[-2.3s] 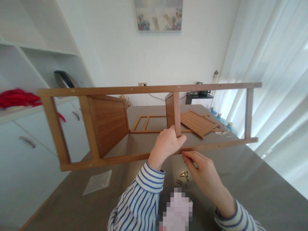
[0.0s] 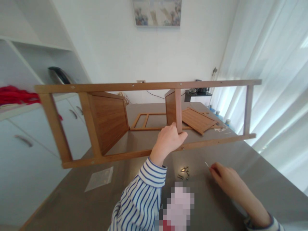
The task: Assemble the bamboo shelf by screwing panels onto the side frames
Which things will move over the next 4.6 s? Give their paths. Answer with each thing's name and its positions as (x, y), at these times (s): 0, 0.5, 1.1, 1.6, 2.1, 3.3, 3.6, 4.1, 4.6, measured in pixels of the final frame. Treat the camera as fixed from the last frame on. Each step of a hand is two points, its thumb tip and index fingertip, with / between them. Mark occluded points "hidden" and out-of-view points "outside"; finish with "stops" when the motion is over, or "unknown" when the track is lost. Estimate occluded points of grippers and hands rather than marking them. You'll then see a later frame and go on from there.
metal hex key: (208, 166) (205, 163) (186, 155) (186, 154) (185, 154) (184, 154) (184, 155) (183, 154) (185, 156)
right hand: (211, 170)/(211, 174) (210, 171)/(205, 168) (193, 167)/(186, 162) (192, 166)/(185, 160) (192, 166)/(185, 159) (186, 164)/(182, 164) (187, 165)/(183, 165) (190, 166)/(181, 161) (191, 164)/(188, 166)

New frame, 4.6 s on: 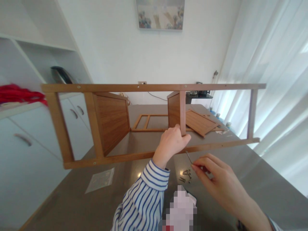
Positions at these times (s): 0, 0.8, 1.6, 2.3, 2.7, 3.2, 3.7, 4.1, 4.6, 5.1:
right hand: (196, 167)/(193, 168) (190, 168)/(187, 164) (194, 164)/(191, 158) (197, 166)/(194, 165) (190, 167)/(186, 165) (192, 168)/(189, 162) (189, 163)/(188, 160) (194, 159)/(191, 157) (197, 163)/(192, 161) (193, 163)/(189, 159)

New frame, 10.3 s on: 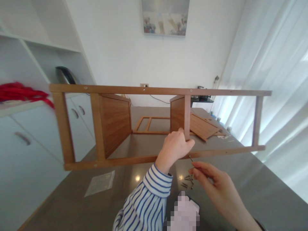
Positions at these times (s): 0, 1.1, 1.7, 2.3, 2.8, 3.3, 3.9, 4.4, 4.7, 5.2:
right hand: (195, 173)/(190, 166) (199, 166)/(194, 162) (200, 172)/(194, 166) (196, 164)/(191, 162) (194, 175)/(189, 168) (193, 169)/(192, 170) (195, 167)/(192, 162) (196, 167)/(189, 159) (200, 164)/(194, 158) (200, 165)/(192, 161)

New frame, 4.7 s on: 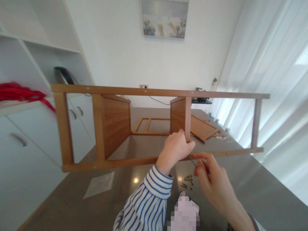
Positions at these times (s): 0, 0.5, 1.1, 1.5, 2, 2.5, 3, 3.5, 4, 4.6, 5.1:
right hand: (200, 164)/(195, 158) (200, 165)/(193, 161) (201, 163)/(195, 162) (199, 163)/(192, 162) (200, 163)/(193, 161) (200, 162)/(194, 160) (205, 173)/(199, 167) (206, 174)/(195, 164) stops

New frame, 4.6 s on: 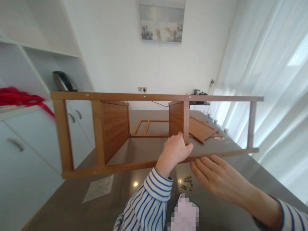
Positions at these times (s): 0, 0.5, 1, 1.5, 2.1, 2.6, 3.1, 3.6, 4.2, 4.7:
bamboo side frame with attached shelf panels: (176, 123) (177, 122) (176, 123) (176, 123) (177, 124) (177, 124) (177, 125) (176, 125) (176, 128) (173, 137)
metal hex key: (191, 163) (191, 163) (191, 164) (191, 164) (191, 165) (191, 166) (195, 171) (211, 173) (216, 180) (217, 181)
left hand: (188, 144)/(184, 141) (189, 144)/(184, 141) (188, 144)/(184, 141) (188, 144)/(184, 141) (188, 145)/(183, 141) (188, 145)/(184, 142) (187, 145)/(183, 141) (187, 145)/(183, 141) (186, 150)/(182, 145) (177, 158)/(175, 154)
right hand: (200, 173)/(193, 168) (202, 174)/(193, 166) (200, 174)/(194, 169) (200, 173)/(195, 171) (198, 174)/(196, 175) (197, 175)/(196, 175) (201, 180)/(199, 180) (218, 182)/(211, 179) (224, 190)/(216, 188) (225, 191)/(216, 187)

